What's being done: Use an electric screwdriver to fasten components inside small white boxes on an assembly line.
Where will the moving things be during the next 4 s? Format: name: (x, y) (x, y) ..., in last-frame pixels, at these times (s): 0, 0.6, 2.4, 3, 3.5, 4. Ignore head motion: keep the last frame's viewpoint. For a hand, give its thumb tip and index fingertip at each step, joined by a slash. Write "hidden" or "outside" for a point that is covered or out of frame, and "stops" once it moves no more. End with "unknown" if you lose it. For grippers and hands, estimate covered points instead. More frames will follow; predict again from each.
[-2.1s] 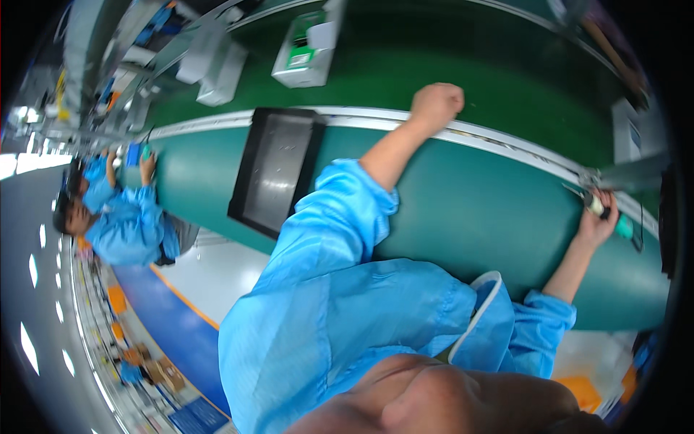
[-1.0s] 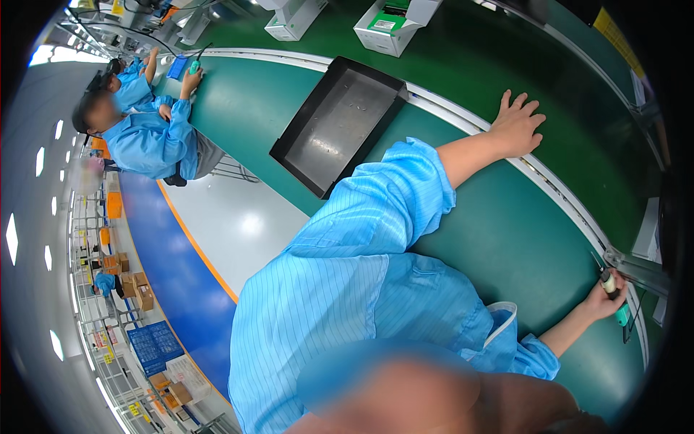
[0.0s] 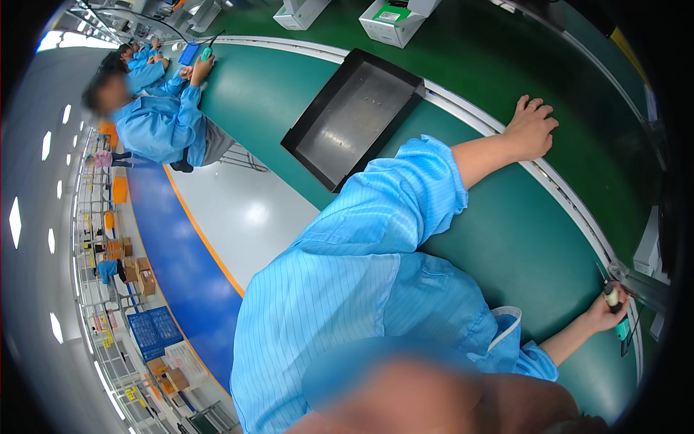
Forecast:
teal and black electric screwdriver: (616, 308) (617, 307) hidden (638, 340) (631, 321) (630, 325)

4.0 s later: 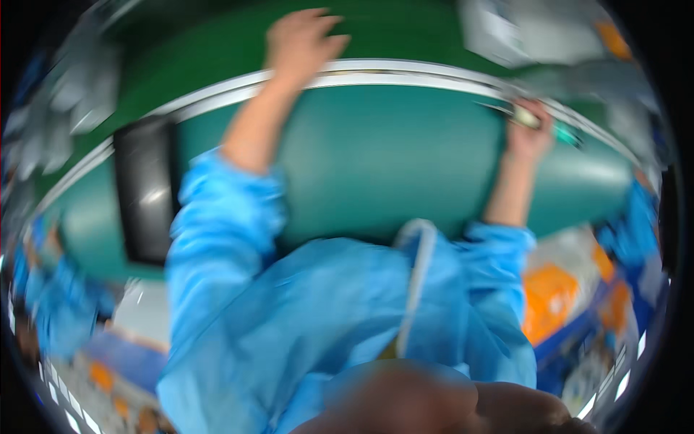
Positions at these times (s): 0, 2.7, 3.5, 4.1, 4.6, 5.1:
teal and black electric screwdriver: (539, 123) hidden (526, 115) stops

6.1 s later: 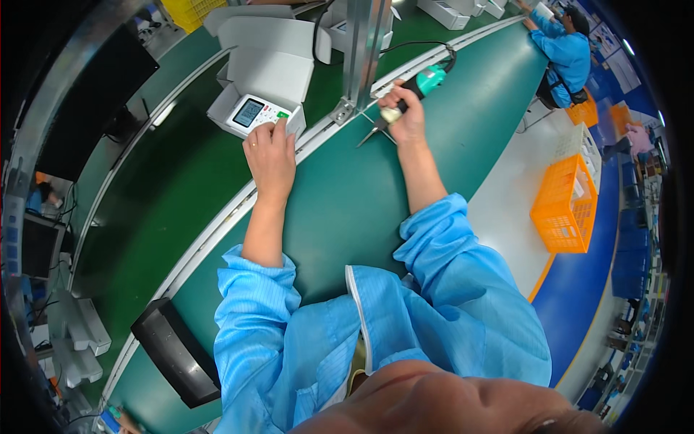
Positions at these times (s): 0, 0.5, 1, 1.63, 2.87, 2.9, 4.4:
teal and black electric screwdriver: (407, 99) (394, 99) (428, 97) (416, 102) (431, 93) (437, 93) (225, 65)
small white box with open lid: (256, 117) (183, 171) (147, 202) stops
small white box with open lid: (349, 35) (349, 35) (349, 35) (258, 98) (257, 143) (258, 143) (239, 126)
white keypad device with green back: hidden (257, 81) (257, 81) (253, 98) (245, 142) (247, 143) (234, 122)
left hand: (291, 137)/(285, 118) (224, 153)/(211, 137) (219, 147)/(208, 131) (265, 121)/(260, 117) (226, 111)/(206, 96) (232, 114)/(211, 98) (293, 129)/(300, 118)
right hand: (398, 89)/(398, 85) (389, 96)/(386, 87) (421, 84)/(426, 91) (409, 90)/(411, 90) (422, 81)/(426, 82) (429, 79)/(435, 81) (201, 76)/(206, 68)

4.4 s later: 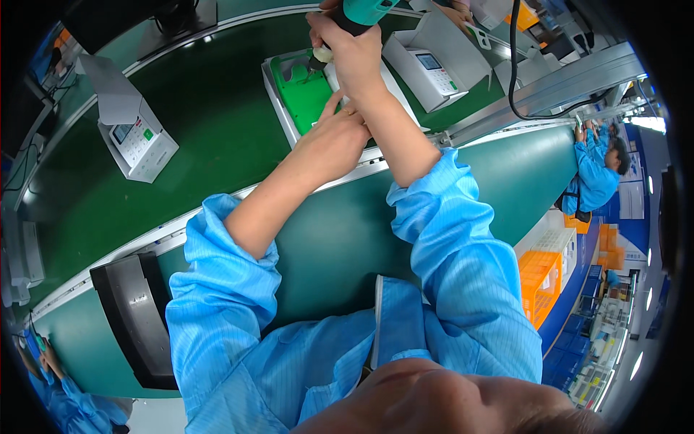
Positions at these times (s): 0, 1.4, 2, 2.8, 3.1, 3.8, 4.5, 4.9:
teal and black electric screwdriver: (345, 24) (399, 22) (478, 164) (465, 170) (468, 167) (468, 163) stops
small white box with open lid: (304, 100) (319, 123) (358, 151) (358, 151) (358, 151) (297, 119) (294, 122) (290, 125)
white keypad device with green back: (304, 93) (317, 111) (354, 127) (354, 127) (354, 127) (295, 96) (292, 102) (287, 108)
left hand: (363, 138)/(375, 129) (307, 126)/(288, 105) (369, 185)/(372, 168) (127, 246)/(122, 246) (150, 274)/(144, 279) (281, 90)/(264, 76) (273, 88)/(253, 83) (264, 91)/(248, 82)
right hand: (307, 17)/(317, 12) (351, 18)/(366, 14) (461, 164)/(466, 154) (465, 156)/(462, 159) (468, 154)/(465, 157) (470, 153)/(467, 150) (467, 152)/(463, 150) (463, 151)/(459, 150)

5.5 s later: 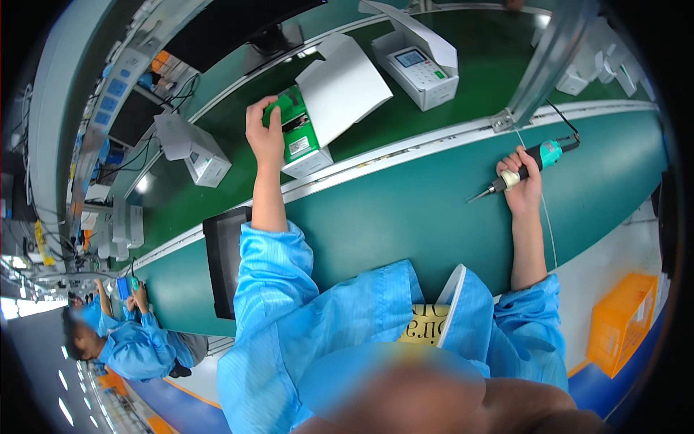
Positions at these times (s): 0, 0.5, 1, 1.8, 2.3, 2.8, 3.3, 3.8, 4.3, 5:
left hand: (277, 109)/(276, 100) (283, 99)/(288, 89) (265, 103)/(278, 84) (300, 173)/(294, 175) (393, 162)/(393, 154) (476, 183)/(473, 175) (470, 183)/(468, 181) (474, 184)/(468, 188) (476, 193)/(473, 187) (475, 192)/(473, 187)

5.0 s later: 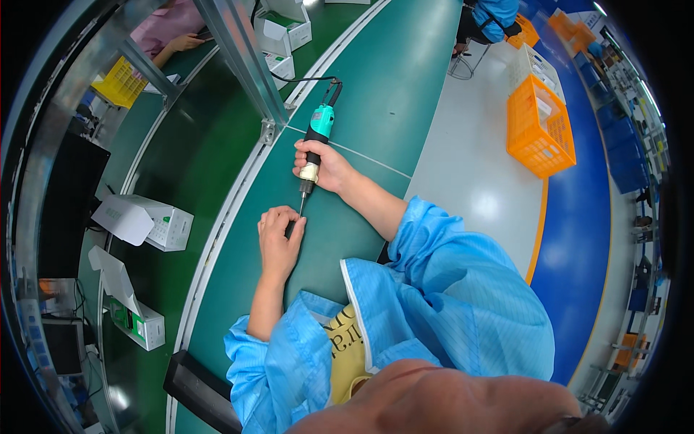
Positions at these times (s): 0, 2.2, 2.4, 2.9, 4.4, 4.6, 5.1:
teal and black electric screwdriver: (314, 151) (313, 147) (313, 148) hidden (314, 143) (308, 145) (316, 136)
left hand: (302, 221)/(296, 220) (303, 214)/(297, 212) (302, 213)/(296, 212) (302, 213)/(297, 211) (304, 208)/(298, 206) (302, 209)/(296, 207) (301, 192)/(297, 196)

